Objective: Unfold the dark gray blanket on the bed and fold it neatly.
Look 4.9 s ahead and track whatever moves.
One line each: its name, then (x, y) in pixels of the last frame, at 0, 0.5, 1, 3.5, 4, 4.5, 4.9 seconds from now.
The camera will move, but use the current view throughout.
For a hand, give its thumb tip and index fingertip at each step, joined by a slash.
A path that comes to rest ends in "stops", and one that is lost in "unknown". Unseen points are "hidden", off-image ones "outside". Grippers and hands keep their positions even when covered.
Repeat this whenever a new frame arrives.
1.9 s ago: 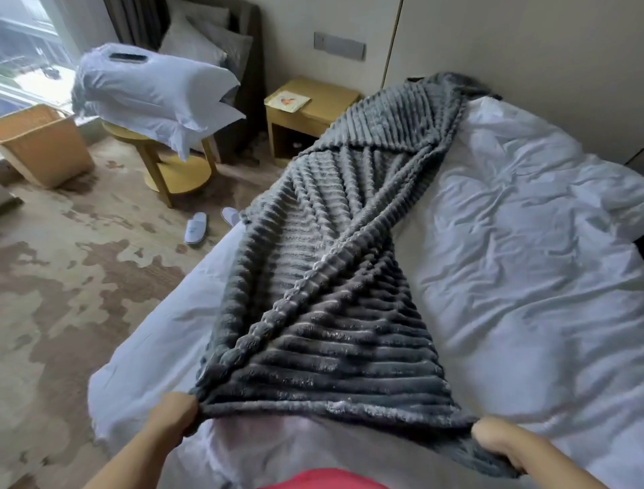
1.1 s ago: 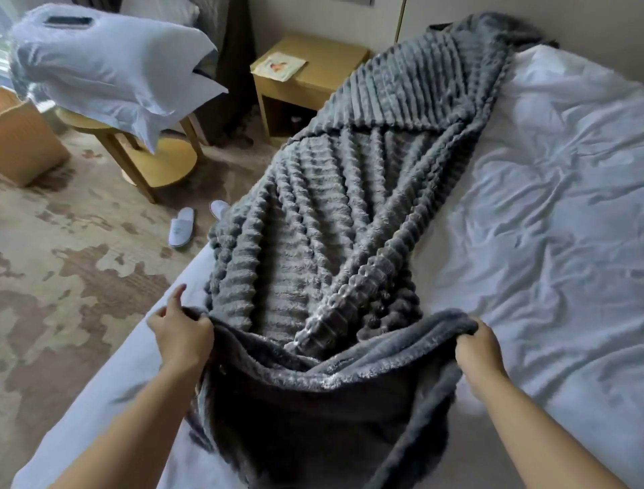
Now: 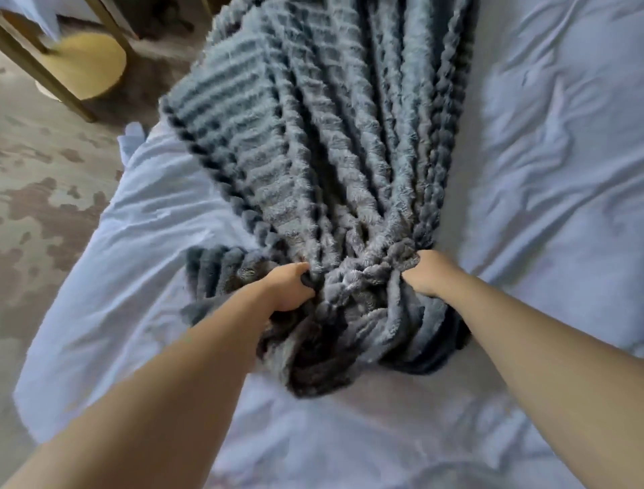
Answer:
dark gray ribbed blanket: (337, 187) (382, 304) hidden outside (407, 426) (423, 304) (402, 287)
left hand: (311, 290)/(307, 269) outside unknown
right hand: (405, 272)/(411, 269) outside unknown

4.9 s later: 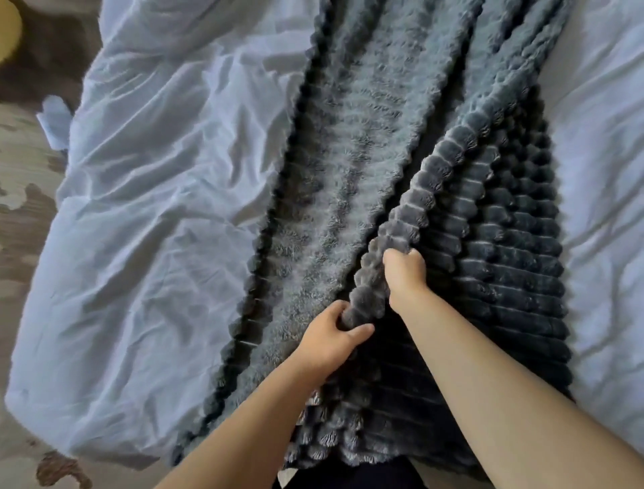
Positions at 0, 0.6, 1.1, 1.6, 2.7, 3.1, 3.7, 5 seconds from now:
dark gray ribbed blanket: (402, 212) (403, 180) (415, 202) (575, 192) (553, 190) (501, 220) (485, 285) (434, 256)
left hand: (371, 324)/(362, 318) (280, 245)/(274, 247) (306, 217)/(306, 225) (264, 251)/(281, 236) (278, 134)/(282, 171) (278, 143)/(280, 156) (328, 323)/(304, 335) (245, 345)/(231, 344)
right hand: (386, 256)/(385, 248) (360, 239)/(350, 229) (510, 261)/(512, 279) outside outside outside outside/(640, 422) (588, 435)/(609, 449)

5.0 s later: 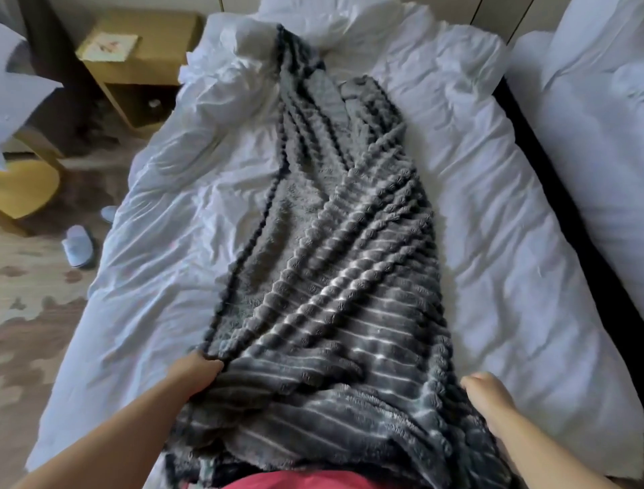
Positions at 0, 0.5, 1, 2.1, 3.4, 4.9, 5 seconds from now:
dark gray ribbed blanket: (337, 282) (333, 225) (330, 206) (328, 207) (327, 251) (370, 19) (362, 52)
left hand: (222, 364)/(213, 368) (271, 269)/(272, 265) (320, 227)/(320, 233) (290, 221)/(288, 228) (232, 281)/(226, 283) outside outside
right hand: (466, 391)/(473, 393) (374, 247)/(367, 253) (341, 198)/(349, 195) (377, 239)/(374, 244) (440, 293)/(438, 296) outside outside

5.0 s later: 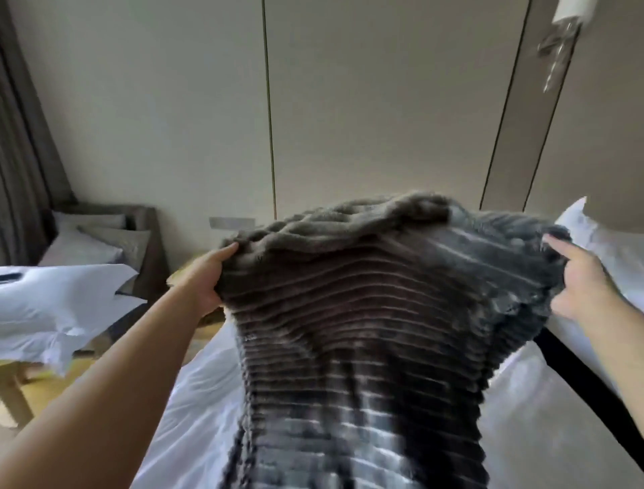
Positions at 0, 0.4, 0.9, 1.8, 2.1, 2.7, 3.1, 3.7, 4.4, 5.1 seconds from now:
dark gray ribbed blanket: (372, 333) outside outside outside outside outside outside outside (356, 416) (381, 386)
left hand: (242, 247)/(254, 251) outside outside outside (237, 476)/(219, 463) outside (288, 479)/(281, 475) (279, 461)/(282, 469) (344, 319)/(367, 336) (376, 290)/(380, 306)

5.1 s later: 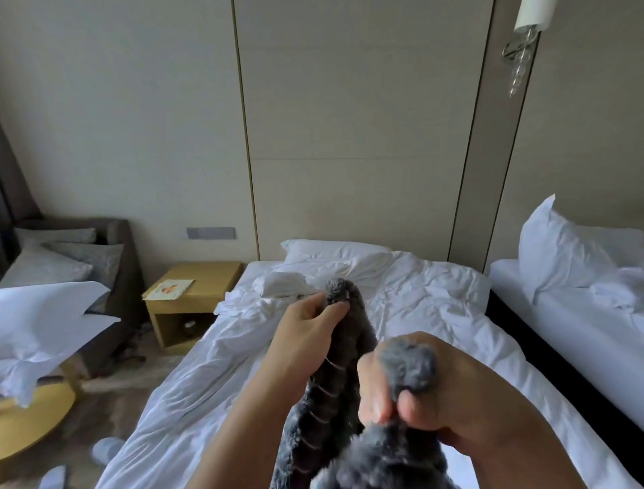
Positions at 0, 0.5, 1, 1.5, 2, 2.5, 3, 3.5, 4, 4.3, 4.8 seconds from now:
dark gray ribbed blanket: (347, 413) (369, 424) (371, 421) (382, 425) (372, 428) (351, 397) (300, 324) (332, 303) (335, 324) (343, 338) (379, 402)
left hand: (345, 304)/(350, 321) (361, 321)/(378, 330) (358, 322)/(378, 332) (414, 371)/(400, 346) (385, 333)/(371, 351) (318, 290)/(336, 304) (235, 170)/(261, 186) (364, 253)/(352, 168) (318, 218)/(345, 202) (287, 232)/(307, 220) (262, 286)/(270, 286)
right hand: (355, 371)/(355, 383) (355, 360)/(362, 345) (355, 329)/(370, 330) (372, 315)/(376, 327) (357, 342)/(359, 357) (359, 375)/(340, 340) (358, 363)/(325, 354) (349, 239)/(348, 233) (405, 383)/(375, 370) (498, 376)/(498, 370) (560, 354)/(544, 351)

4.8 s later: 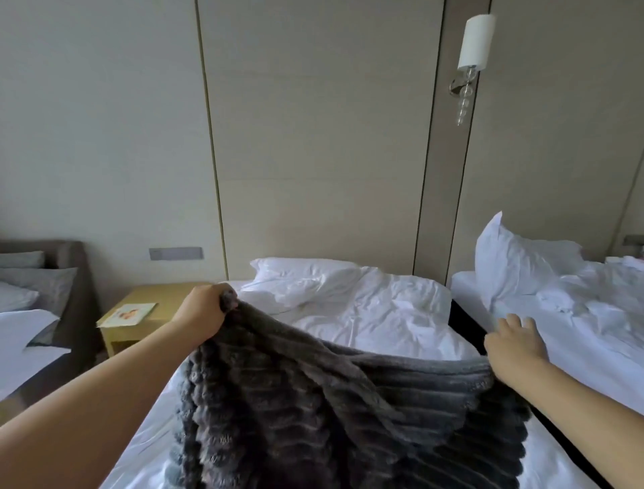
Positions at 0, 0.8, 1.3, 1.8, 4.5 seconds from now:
dark gray ribbed blanket: (342, 413) outside (322, 398) (325, 429) outside
left hand: (226, 305)/(234, 305) outside (264, 316)/(260, 322) (247, 442)/(229, 460) outside
right hand: (500, 355)/(488, 353) outside (392, 320)/(399, 318) (406, 435)/(427, 447) outside

